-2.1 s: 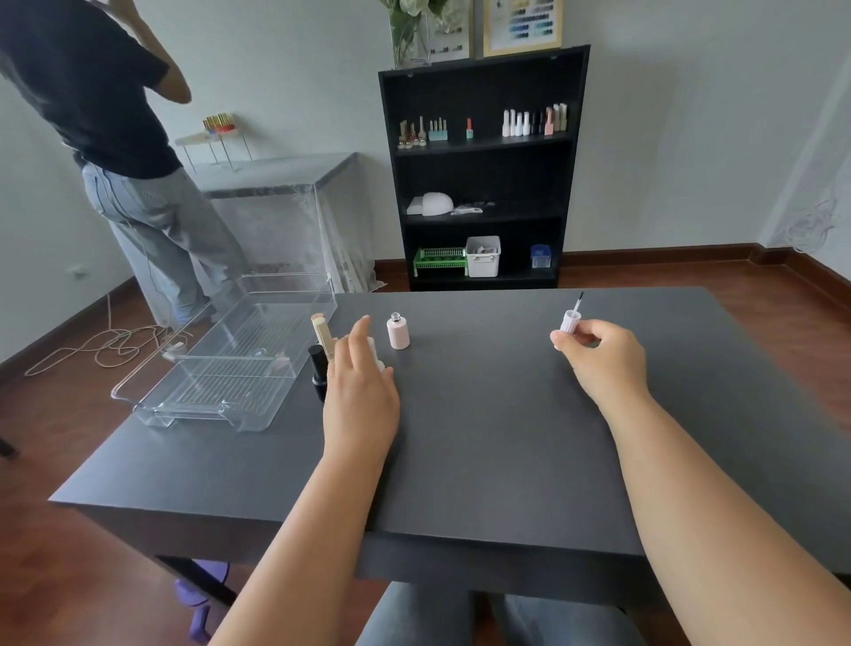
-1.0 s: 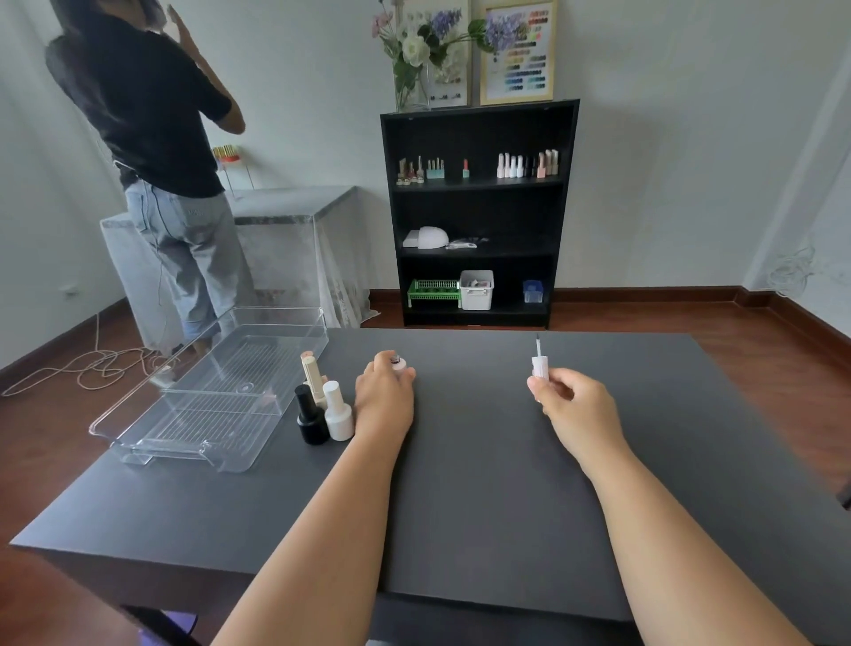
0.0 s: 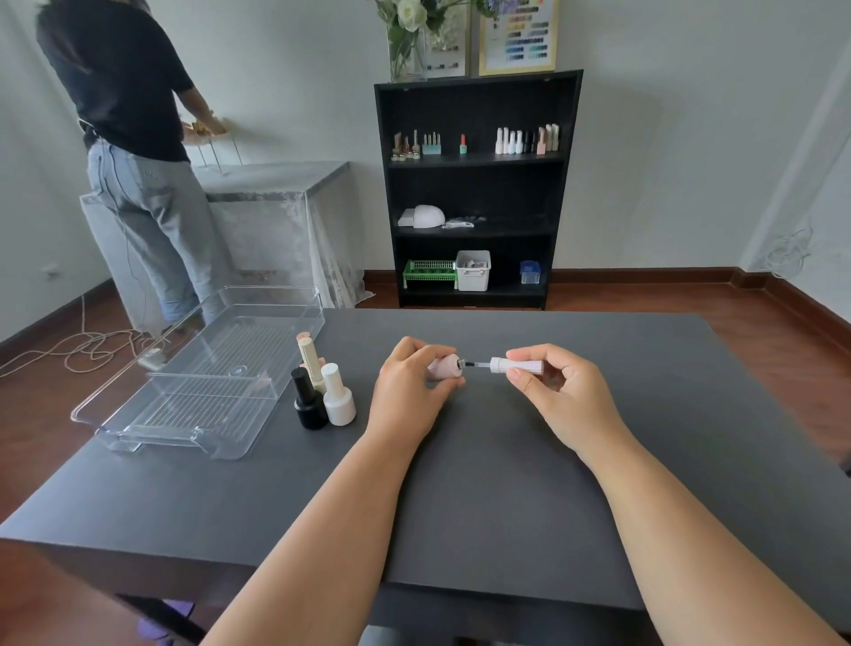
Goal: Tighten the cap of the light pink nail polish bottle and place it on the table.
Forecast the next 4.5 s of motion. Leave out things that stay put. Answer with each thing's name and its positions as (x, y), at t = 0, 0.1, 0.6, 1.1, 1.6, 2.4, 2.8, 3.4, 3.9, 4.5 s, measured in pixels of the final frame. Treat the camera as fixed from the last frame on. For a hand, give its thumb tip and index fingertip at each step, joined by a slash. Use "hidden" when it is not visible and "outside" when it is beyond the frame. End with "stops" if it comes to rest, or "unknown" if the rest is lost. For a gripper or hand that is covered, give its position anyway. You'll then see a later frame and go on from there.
light pink nail polish bottle: (445, 368) (447, 369) (467, 381) (471, 384) (468, 382) (465, 383) (465, 382) (468, 382) (472, 382) (470, 376)
light pink brush cap: (515, 365) (514, 367) (503, 377) (508, 384) (507, 378) (505, 378) (506, 377) (507, 378) (507, 363) (502, 356)
left hand: (460, 379)/(456, 354) (461, 380)/(457, 354) (478, 392)/(478, 359) (485, 394)/(485, 363) (482, 393)/(483, 363) (482, 394)/(482, 365) (483, 394)/(483, 366) (484, 395)/(483, 366) (490, 392)/(485, 366) (485, 383)/(474, 368)
right hand: (510, 370)/(506, 357) (509, 372)/(505, 359) (513, 386)/(497, 378) (522, 354)/(506, 367) (512, 383)/(505, 379) (510, 379)/(509, 376) (505, 389)/(505, 367) (502, 387)/(502, 371) (502, 364)/(496, 351) (495, 349)/(488, 347)

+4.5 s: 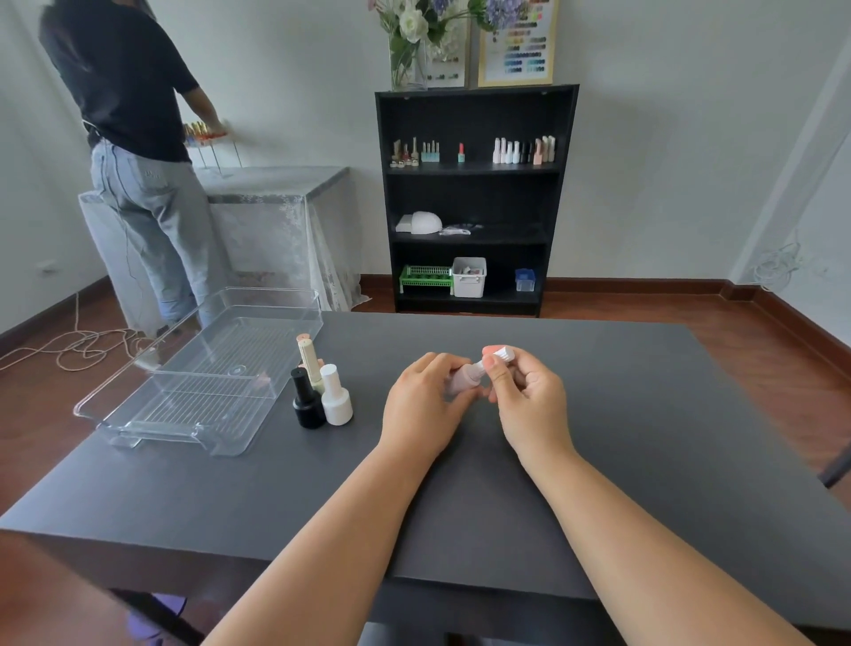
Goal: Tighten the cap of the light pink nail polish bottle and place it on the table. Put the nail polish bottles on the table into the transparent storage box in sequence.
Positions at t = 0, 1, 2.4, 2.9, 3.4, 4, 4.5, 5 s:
light pink nail polish bottle: (464, 378) (423, 389) (252, 311) stops
light pink brush cap: (495, 360) (444, 360) (245, 282) (236, 284) stops
cream nail polish bottle: (311, 368) (312, 366) (224, 300) (214, 298) stops
black nail polish bottle: (307, 402) (307, 402) (307, 402) (307, 402) (307, 402) (304, 397) (258, 286) (264, 308)
white nail polish bottle: (335, 398) (335, 398) (335, 398) (335, 398) (335, 398) (353, 369) (290, 278) (281, 308)
left hand: (478, 386)/(468, 371) (313, 336)/(289, 354) (228, 276)/(223, 277) (209, 270)/(200, 237) (297, 332)/(302, 309) (300, 385)/(301, 370) (258, 274)/(257, 266) (258, 291)/(262, 281)
right hand: (489, 353)/(482, 351) (445, 346)/(439, 364) (237, 281)/(244, 285) (244, 280)/(252, 243) (320, 388)/(316, 350) (342, 352)/(338, 341) (286, 260)/(288, 256) (269, 284)/(273, 285)

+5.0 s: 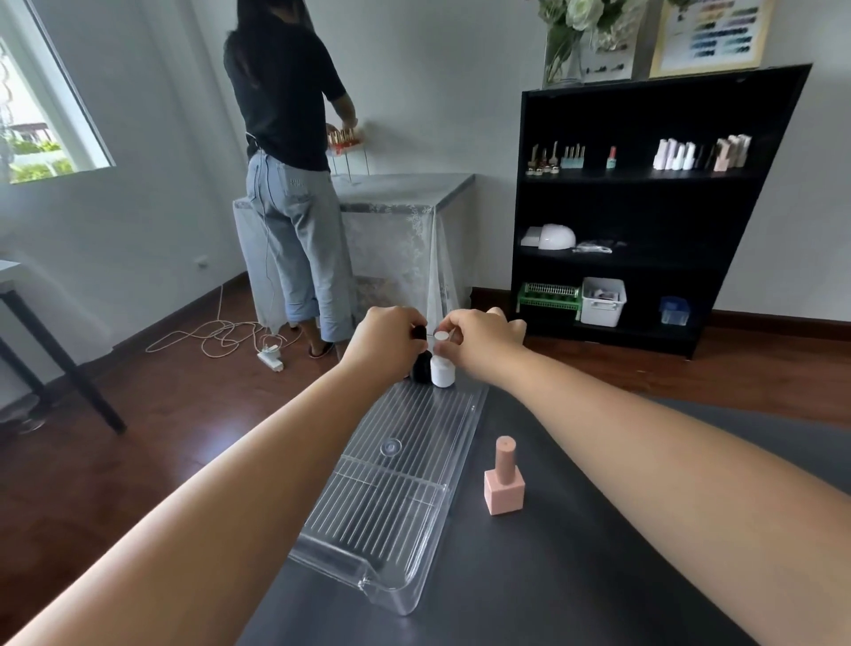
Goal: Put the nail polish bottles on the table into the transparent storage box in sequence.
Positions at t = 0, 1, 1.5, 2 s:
square peach nail polish bottle: (504, 484) (508, 433) (466, 375) (469, 370)
left hand: (417, 341)/(421, 327) (414, 515)/(418, 460) (411, 505)/(420, 460) (408, 501)/(418, 459)
right hand: (433, 334)/(436, 335) (502, 406)/(494, 386) (457, 351)/(460, 346) (463, 344)/(464, 341)

